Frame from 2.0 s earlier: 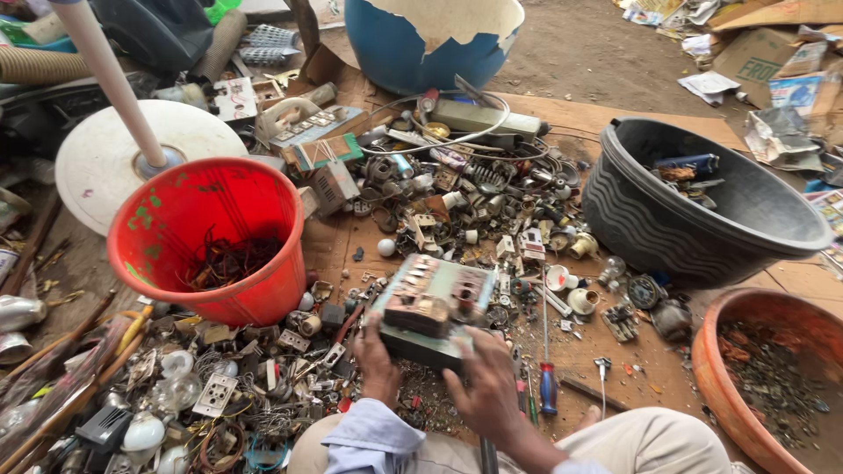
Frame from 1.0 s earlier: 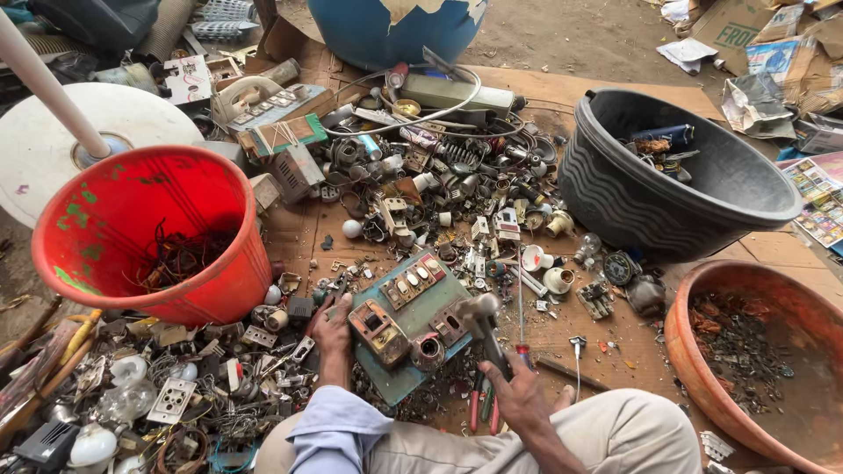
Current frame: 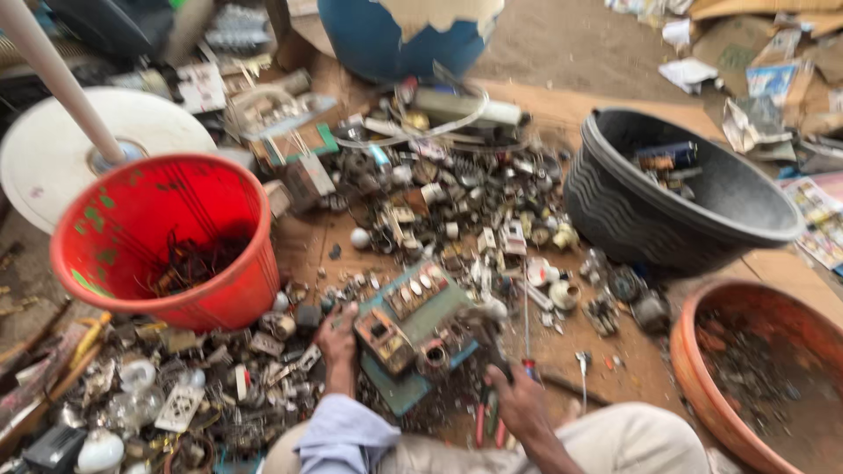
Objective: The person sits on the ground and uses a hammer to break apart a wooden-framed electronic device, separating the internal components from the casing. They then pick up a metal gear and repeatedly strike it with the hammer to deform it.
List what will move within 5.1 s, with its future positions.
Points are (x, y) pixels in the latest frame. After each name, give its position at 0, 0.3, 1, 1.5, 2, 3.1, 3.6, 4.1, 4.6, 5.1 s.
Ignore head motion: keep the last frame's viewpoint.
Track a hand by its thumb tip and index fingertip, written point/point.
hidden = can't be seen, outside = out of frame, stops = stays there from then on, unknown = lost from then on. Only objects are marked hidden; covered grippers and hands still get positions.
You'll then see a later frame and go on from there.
teal wooden switchboard box: (415, 332) (415, 327) (411, 316) (418, 320) (420, 309) (410, 312) stops
metal hammer: (493, 345) (506, 352) (491, 331) (464, 359) (483, 360) (476, 372) (484, 328) (472, 327) (465, 327) (478, 327)
left hand: (353, 301)/(340, 298) (352, 301)/(337, 301) (352, 300)/(344, 301) (353, 296)/(346, 310) (358, 305)/(346, 315) (346, 296)/(339, 295) (354, 302)/(346, 302) (355, 299)/(345, 303) (346, 296)/(341, 302) (348, 299)/(337, 301)
right hand: (492, 364)/(498, 359) (500, 375)/(507, 367) (490, 361)/(495, 360) (474, 384)/(484, 358) (496, 399)/(503, 372) (484, 390)/(491, 362) (493, 367)/(499, 351) (471, 361)/(479, 358) (470, 356)/(486, 352) (477, 348)/(480, 363)

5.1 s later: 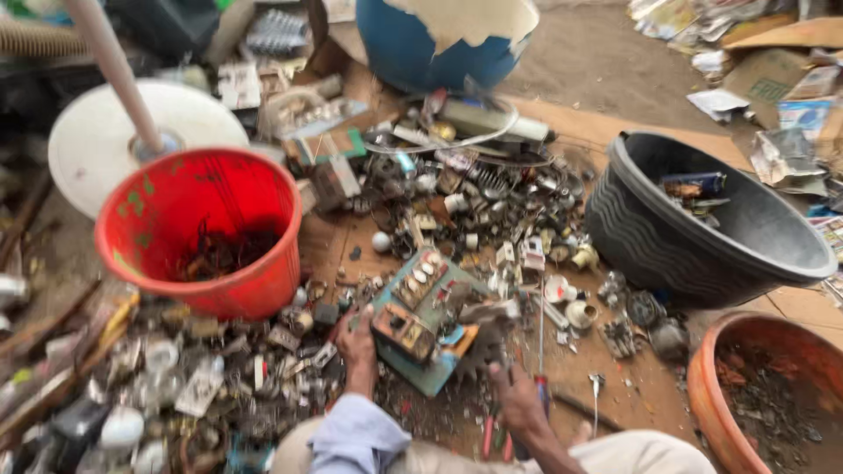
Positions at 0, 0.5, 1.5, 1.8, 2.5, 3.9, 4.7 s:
teal wooden switchboard box: (428, 319) (458, 361) (451, 369) (457, 358) stops
metal hammer: (498, 342) (531, 351) (502, 346) (545, 333) (520, 336) (554, 333) (601, 303)
left hand: (370, 305)/(357, 306) (405, 313)/(395, 318) (406, 316)/(376, 304) (407, 316)/(378, 316) (407, 318)/(386, 320) (407, 317)/(383, 313) (405, 314)/(372, 314)
right hand: (495, 363)/(496, 379) (526, 385)/(528, 388) (496, 357)/(504, 368) (530, 359)/(544, 355) (523, 358)/(536, 365) (549, 343)/(546, 358) (583, 339)/(569, 354)

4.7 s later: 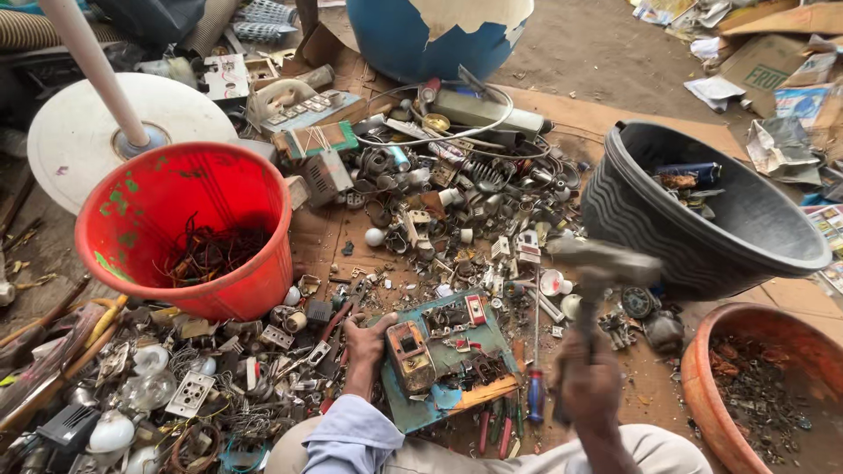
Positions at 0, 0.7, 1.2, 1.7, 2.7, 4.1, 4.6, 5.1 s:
teal wooden switchboard box: (448, 358) (454, 353) (452, 329) (453, 348) (497, 341) (457, 353) (458, 321) (455, 315)
metal hammer: (589, 300) (560, 355) (539, 382) (530, 436) (530, 436) (530, 436) (537, 384) (565, 370)
left hand: (395, 312)/(362, 313) (396, 314)/(386, 316) (384, 310)/(387, 309) (396, 314)/(401, 314) (369, 317)/(366, 310) (404, 309)/(402, 309) (395, 314)/(390, 311) (391, 308)/(390, 312)
right hand: (571, 336)/(557, 351) (555, 367)/(545, 376) (522, 386)/(529, 389) (430, 311)/(413, 283) (595, 376)/(571, 353) (443, 300)/(437, 280) (520, 388)/(536, 383) (553, 405)/(554, 398)

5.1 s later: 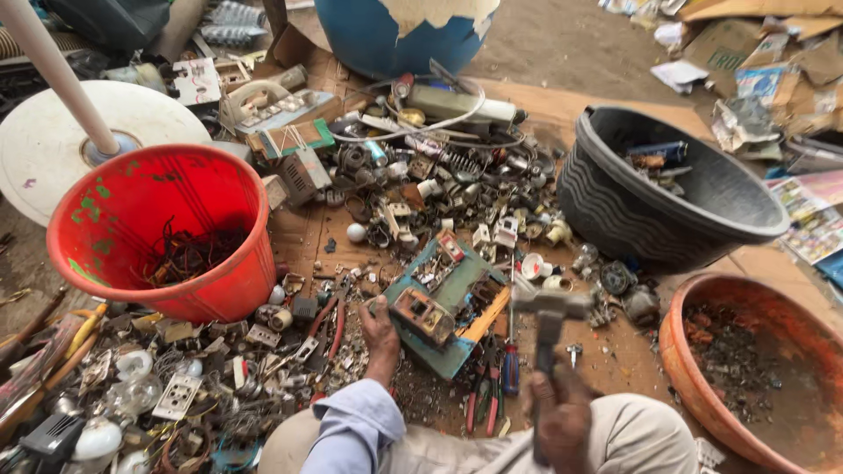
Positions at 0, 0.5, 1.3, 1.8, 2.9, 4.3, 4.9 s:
metal hammer: (547, 345) (485, 323) (638, 350) (508, 316) (460, 336) (659, 286) (525, 266)
right hand: (539, 381)/(540, 374) (488, 356)/(494, 355) (534, 365)/(532, 347) (500, 360)/(498, 345) (478, 344)/(484, 348) (551, 324)/(531, 334) (520, 338)/(505, 338)

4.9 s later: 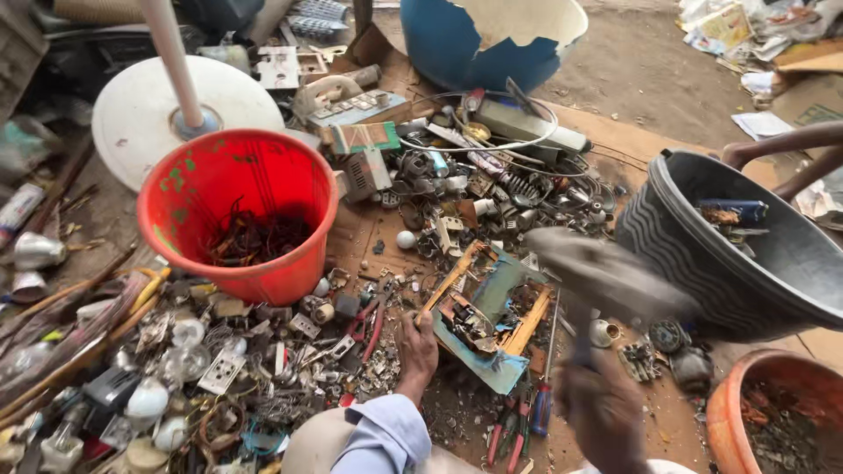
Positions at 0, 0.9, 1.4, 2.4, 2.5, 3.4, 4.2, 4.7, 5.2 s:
teal wooden switchboard box: (487, 316) (487, 299) (504, 312) (501, 314) (498, 313) (492, 318) (475, 298) stops
metal hammer: (595, 303) (500, 333) (633, 333) (574, 365) (574, 365) (574, 365) (569, 382) (569, 367) (578, 340)
broken teal and brown panel piece: hidden hidden hidden hidden hidden (555, 400) (547, 408) (539, 398) (530, 388)
left hand: (425, 309)/(417, 312) (434, 310)/(423, 306) (445, 320)/(434, 309) (433, 301)/(431, 304) (433, 302)/(430, 305) (435, 305)/(430, 312) (423, 300)/(415, 302) stops
right hand: (575, 375)/(555, 369) (519, 358)/(519, 379) (611, 383)/(592, 384) (441, 326)/(464, 294) (441, 323)/(464, 296) (567, 367)/(605, 353) (546, 383)/(546, 394) (551, 369)/(550, 373) (565, 363)/(578, 375)

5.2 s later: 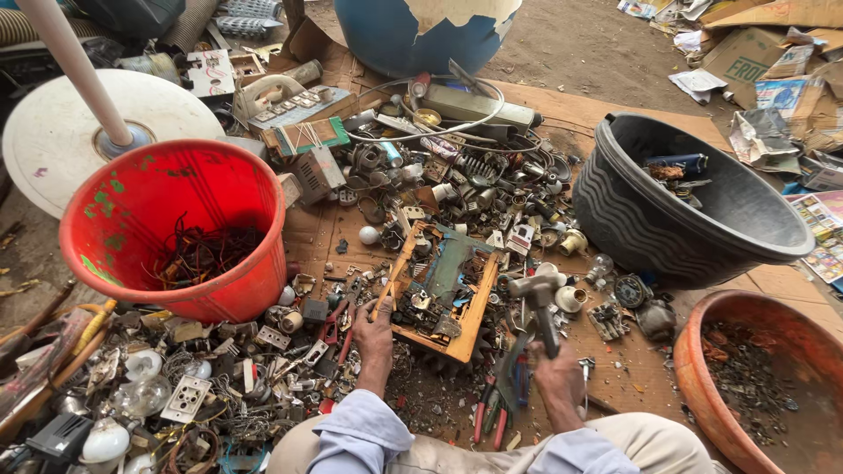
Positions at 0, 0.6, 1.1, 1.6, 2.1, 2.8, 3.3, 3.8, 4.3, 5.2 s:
metal hammer: (543, 316) (586, 333) (578, 360) (578, 360) (578, 360) (578, 360) (570, 350) (469, 339) (683, 398) (462, 327)
broken teal and brown panel piece: (508, 375) (508, 375) (508, 375) (502, 385) (430, 409) outside stops
left hand: (389, 298)/(382, 301) (384, 297)/(379, 300) (382, 300)/(379, 303) (381, 300)/(374, 300) (376, 312)/(371, 305) (378, 312)/(376, 309) (379, 299)/(380, 331) (384, 303)/(387, 336) (382, 302)/(387, 332) (391, 311)/(393, 322)
right hand: (536, 340)/(550, 349) (562, 354)/(570, 363) (540, 342)/(557, 311) (533, 350)/(538, 343) (451, 407)/(456, 384) (518, 334)/(533, 324) (548, 345)/(549, 352) (473, 364)/(481, 353) (545, 356)/(524, 340) (470, 361)/(481, 357)

